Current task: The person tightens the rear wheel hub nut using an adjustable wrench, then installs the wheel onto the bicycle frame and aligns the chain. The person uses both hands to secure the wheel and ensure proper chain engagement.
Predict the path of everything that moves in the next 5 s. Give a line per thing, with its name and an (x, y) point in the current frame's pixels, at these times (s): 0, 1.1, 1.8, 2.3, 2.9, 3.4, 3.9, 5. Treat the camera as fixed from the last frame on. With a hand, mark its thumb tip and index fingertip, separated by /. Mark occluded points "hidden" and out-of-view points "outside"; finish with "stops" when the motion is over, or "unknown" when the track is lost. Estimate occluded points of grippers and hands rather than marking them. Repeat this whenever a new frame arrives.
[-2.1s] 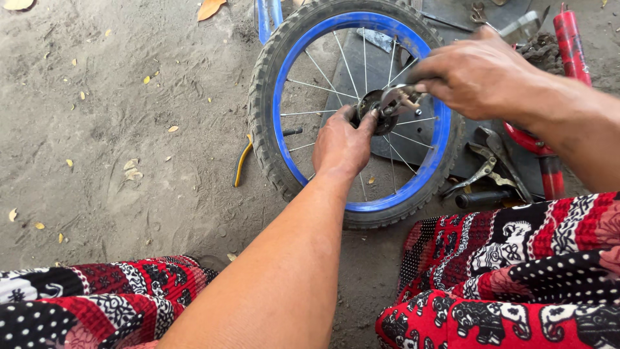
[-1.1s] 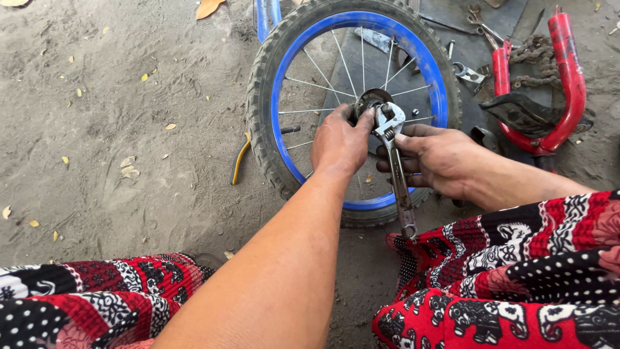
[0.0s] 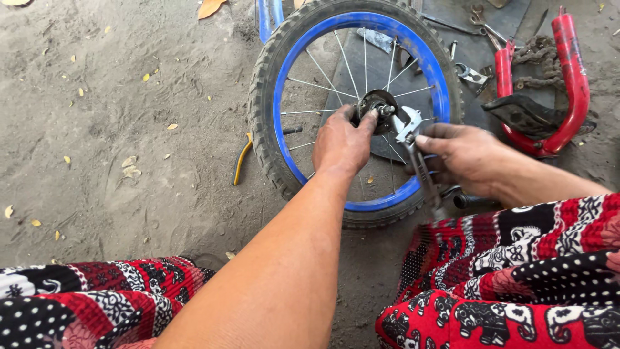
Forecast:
silver adjustable wrench: (419, 163) (469, 99) (396, 177) (421, 161) (453, 128) (393, 177) (421, 160) (398, 178)
right hand: (419, 137)/(408, 140) (433, 92)/(431, 84) (402, 140)/(385, 147) (408, 134)/(402, 138) (438, 112)/(431, 111) (402, 142)/(387, 145) (409, 134)/(404, 135) (402, 145)/(389, 147)

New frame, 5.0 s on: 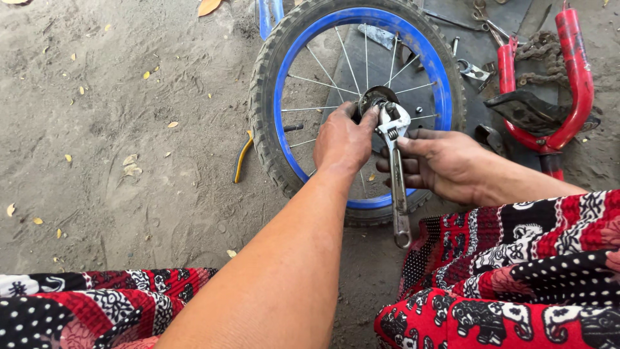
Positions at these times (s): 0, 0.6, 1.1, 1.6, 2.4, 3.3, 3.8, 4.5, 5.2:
silver adjustable wrench: (397, 173) (456, 71) (426, 163) (392, 176) (449, 128) (407, 170) (396, 175) (460, 89) (407, 172)
left hand: (377, 109)/(351, 104) (375, 112)/(356, 114) stops
right hand: (401, 139)/(388, 141) (424, 90)/(417, 79) (425, 135)/(416, 140) (398, 142)/(389, 143) (419, 119)/(421, 112) (409, 146)/(398, 150) (398, 138)/(385, 140) (426, 96)/(426, 89) (409, 144)/(398, 147)

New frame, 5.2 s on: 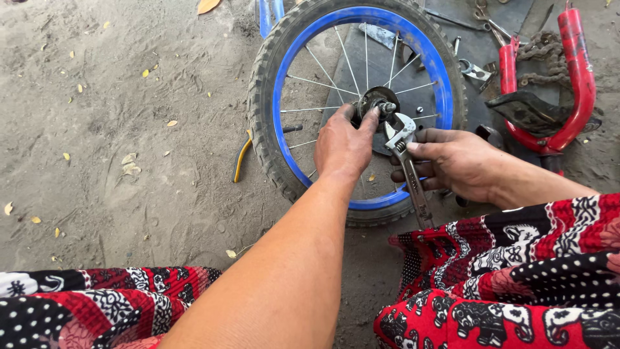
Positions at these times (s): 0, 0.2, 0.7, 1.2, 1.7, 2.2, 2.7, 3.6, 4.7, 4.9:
silver adjustable wrench: (410, 173) (409, 176) (399, 173) (461, 109) (441, 152) (396, 173) (463, 92) (398, 178) (471, 116) (472, 159)
right hand: (413, 144)/(402, 147) (412, 145)/(400, 145) (404, 139)/(392, 139) (424, 102)/(419, 96) (439, 124)/(431, 125) (403, 135)/(391, 135) (421, 99)/(421, 87) (406, 139)/(392, 139) (439, 104)/(433, 96) (461, 123)/(455, 125)

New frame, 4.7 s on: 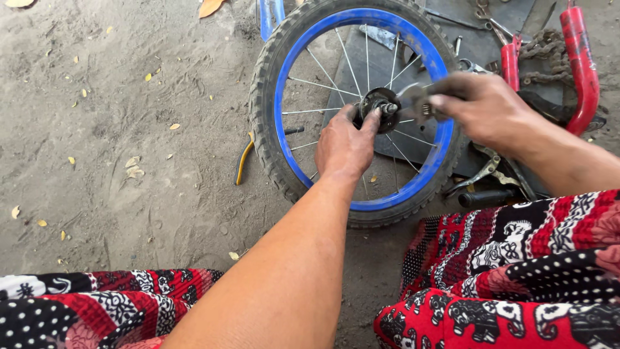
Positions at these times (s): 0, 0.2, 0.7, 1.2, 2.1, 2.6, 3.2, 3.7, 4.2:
silver adjustable wrench: (470, 111) (474, 156) (465, 176) (467, 182) stops
right hand: (437, 102)/(432, 95) (460, 120)/(455, 123) (438, 137)/(450, 125) (396, 117)/(403, 99) (388, 116)/(401, 100) (391, 119)/(398, 99) (396, 118)/(403, 96) (395, 118)/(405, 101) (391, 110)/(401, 97)

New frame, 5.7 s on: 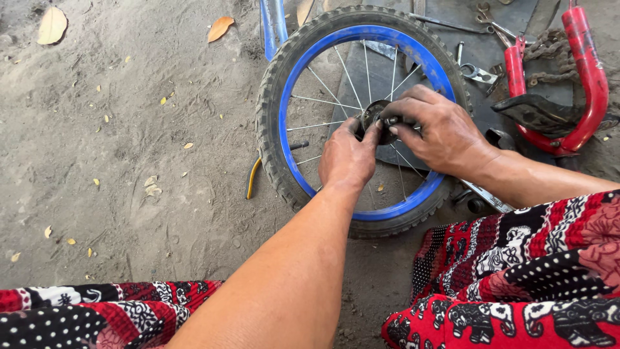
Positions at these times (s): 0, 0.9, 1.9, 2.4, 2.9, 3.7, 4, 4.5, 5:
right hand: (394, 130)/(391, 110) (395, 130)/(391, 110) (392, 134)/(386, 114) (401, 127)/(394, 107) (383, 129)/(403, 116) (389, 132)/(391, 116) (385, 131)/(403, 109) stops

